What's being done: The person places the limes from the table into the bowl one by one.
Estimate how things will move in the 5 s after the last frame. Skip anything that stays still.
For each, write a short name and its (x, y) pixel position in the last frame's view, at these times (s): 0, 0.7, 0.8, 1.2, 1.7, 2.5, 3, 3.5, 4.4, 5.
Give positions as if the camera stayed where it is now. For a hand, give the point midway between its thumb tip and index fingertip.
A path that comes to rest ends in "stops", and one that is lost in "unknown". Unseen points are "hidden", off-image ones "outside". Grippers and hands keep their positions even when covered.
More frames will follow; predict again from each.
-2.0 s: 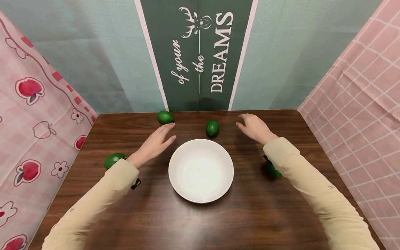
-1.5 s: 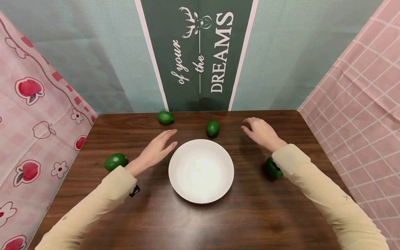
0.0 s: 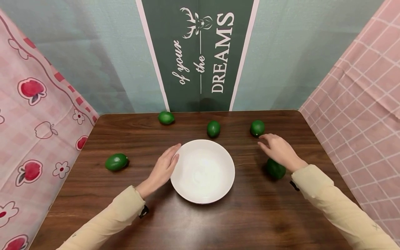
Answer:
green lime: (276, 169) (276, 169) (276, 169) (276, 169) (276, 169) (274, 167) (273, 166) (268, 163) (261, 157) (253, 155)
right hand: (265, 141) (270, 150) (270, 151) (273, 154) (275, 159) (272, 162) (272, 162) (268, 160) (260, 154) (251, 153)

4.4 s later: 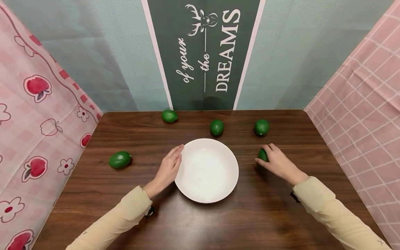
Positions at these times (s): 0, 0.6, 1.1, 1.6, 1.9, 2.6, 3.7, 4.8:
green lime: (266, 157) (258, 155) (253, 155) (247, 155) (242, 155) (233, 156) (224, 164) (203, 164)
right hand: (264, 154) (256, 153) (250, 153) (245, 153) (240, 153) (230, 156) (220, 167) (221, 164)

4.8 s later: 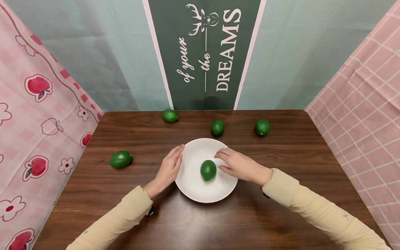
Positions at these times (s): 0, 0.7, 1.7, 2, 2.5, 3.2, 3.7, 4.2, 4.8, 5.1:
right hand: (222, 164) (229, 154) (240, 146) (243, 144) (249, 139) (255, 131) (259, 128) (261, 125) (265, 123) (267, 123)

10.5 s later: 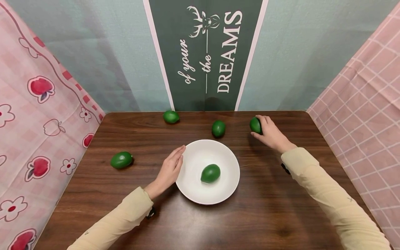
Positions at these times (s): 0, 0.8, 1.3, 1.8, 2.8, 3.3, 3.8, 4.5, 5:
green lime: (256, 126) (250, 127) (245, 129) (240, 132) (230, 138) (223, 141) (219, 146) (215, 152) (214, 156)
right hand: (260, 124) (253, 126) (248, 128) unknown

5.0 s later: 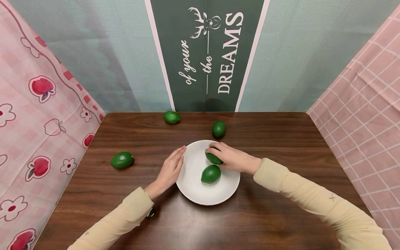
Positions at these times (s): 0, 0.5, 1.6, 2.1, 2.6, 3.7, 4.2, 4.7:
right hand: (216, 161) (217, 163) (216, 156) (218, 146) (222, 139) (225, 129) stops

